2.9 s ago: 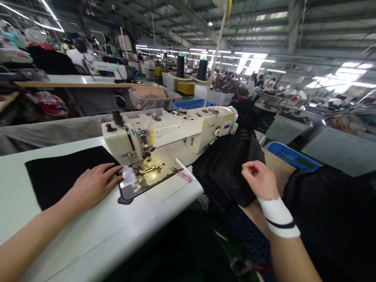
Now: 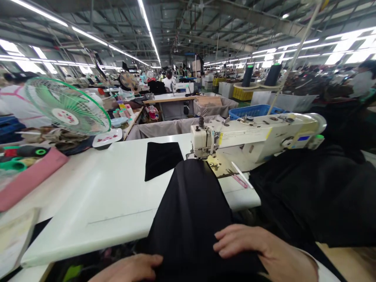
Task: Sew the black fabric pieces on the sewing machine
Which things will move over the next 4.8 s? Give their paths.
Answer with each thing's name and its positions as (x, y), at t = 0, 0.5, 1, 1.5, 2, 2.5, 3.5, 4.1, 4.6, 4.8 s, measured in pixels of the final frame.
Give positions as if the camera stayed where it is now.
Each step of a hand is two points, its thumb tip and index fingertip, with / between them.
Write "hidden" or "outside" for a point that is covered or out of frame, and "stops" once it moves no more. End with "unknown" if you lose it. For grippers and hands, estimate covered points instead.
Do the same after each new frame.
black fabric piece: (193, 223) (190, 193) (193, 189) (191, 203) (197, 196) (199, 195) (195, 197) (192, 192) (177, 192) (172, 199)
right hand: (239, 262)/(220, 257) (211, 180)/(212, 181) (210, 171)/(213, 175) (215, 179)/(214, 176) (229, 185)/(228, 180) (232, 180)/(233, 177) (230, 181)/(231, 177) (226, 176)/(227, 177) (218, 199)/(220, 190) (209, 219)/(209, 219)

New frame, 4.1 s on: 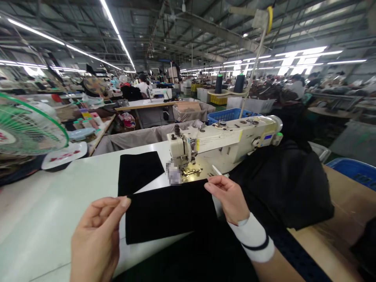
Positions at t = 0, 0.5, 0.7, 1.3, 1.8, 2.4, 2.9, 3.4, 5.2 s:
black fabric piece: (170, 210) (150, 216) (148, 223) (169, 216) (168, 212) (166, 189) (160, 170) (158, 166) (139, 176)
left hand: (133, 199)/(116, 203) (124, 181)/(110, 185) (161, 172)/(158, 171) (179, 176)/(179, 175) (179, 173)/(179, 172) (186, 215)/(195, 207) (183, 189)/(187, 185) (181, 178)/(183, 174) (282, 207)/(267, 172)
right hand: (205, 185)/(207, 185) (199, 212)/(200, 202) (192, 236)/(191, 236) (203, 223)/(197, 226) (202, 220)/(195, 220) (199, 207)/(190, 205) (190, 185)/(185, 185) (224, 188)/(218, 184) unknown

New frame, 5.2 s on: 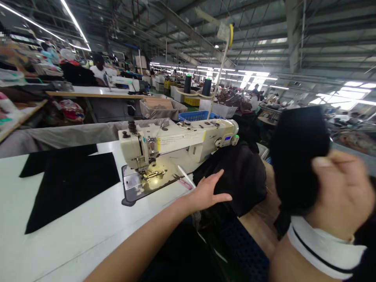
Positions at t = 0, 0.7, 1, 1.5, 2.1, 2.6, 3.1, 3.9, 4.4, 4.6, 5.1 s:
black fabric piece: hidden (86, 247) (79, 244) (102, 247) (121, 249) (133, 225) (116, 244) (113, 257) (113, 258) (107, 262) (108, 252)
left hand: (232, 203)/(224, 172) (104, 190)/(96, 187) (42, 206)/(33, 192) unknown

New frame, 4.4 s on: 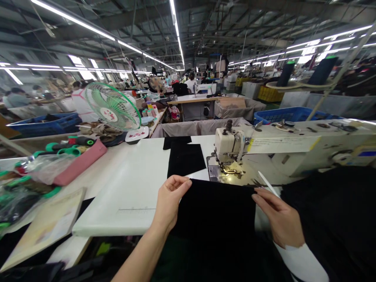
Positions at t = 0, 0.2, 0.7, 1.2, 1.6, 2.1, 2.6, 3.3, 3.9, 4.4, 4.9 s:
black fabric piece: (214, 218) (214, 218) (214, 212) (191, 197) (204, 207) (206, 199) (207, 200) (203, 167) (198, 154) (196, 152) (193, 156)
left hand: (192, 181)/(186, 183) (190, 181)/(180, 181) (187, 180)/(174, 182) (196, 161)/(182, 160) (219, 174)/(217, 173) (219, 167)/(217, 165) (221, 173)/(221, 172) (219, 193)/(227, 190) (217, 170)/(222, 170) (218, 167)/(218, 161) (269, 210)/(272, 209)
right hand: (252, 195)/(253, 192) (252, 193)/(252, 192) (251, 191)/(253, 193) (232, 222)/(234, 207) (239, 233)/(231, 232) (242, 220)/(234, 219) (244, 224)/(231, 216) (235, 194)/(227, 191) (239, 182)/(234, 174) (350, 230)/(347, 225) (369, 234)/(362, 236)

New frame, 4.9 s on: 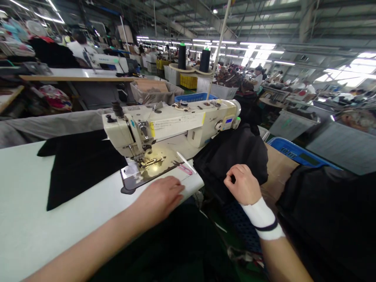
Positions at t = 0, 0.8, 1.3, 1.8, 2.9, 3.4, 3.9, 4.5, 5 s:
black fabric piece: (236, 157) (237, 153) (229, 172) (207, 222) (141, 227) (118, 229) (136, 202) (116, 228) (120, 236)
left hand: (179, 193)/(183, 189) (221, 174)/(225, 170) (228, 179)/(222, 167) (183, 211)/(177, 194) unknown
right hand: (230, 174)/(228, 178) (228, 164)/(227, 168) (176, 178)/(174, 168) (196, 171)/(185, 174) unknown

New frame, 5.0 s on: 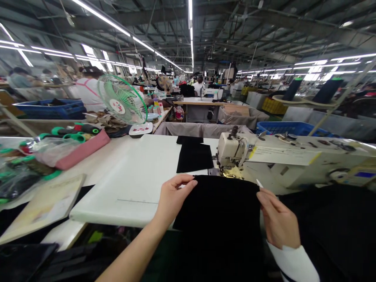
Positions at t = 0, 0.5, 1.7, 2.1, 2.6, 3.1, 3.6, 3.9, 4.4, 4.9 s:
black fabric piece: (219, 213) (222, 213) (221, 207) (222, 206) (215, 200) (199, 210) (206, 209) (204, 201) (205, 185) (204, 171)
left hand: (197, 182)/(194, 180) (198, 179)/(196, 181) (195, 177)/(185, 175) (196, 180)/(185, 176) (187, 173)/(177, 170) (217, 173)/(217, 172) (218, 174)/(218, 173) (220, 171)/(218, 168) (223, 204)/(228, 207) (221, 199)/(228, 197)
right hand: (258, 194)/(256, 192) (260, 195)/(262, 191) (261, 194)/(261, 195) (263, 193)/(262, 196) (258, 197)/(264, 188) (229, 232)/(227, 234) (239, 228)/(232, 227) (237, 224)/(229, 222) (239, 227)/(228, 219) (232, 200)/(226, 196)

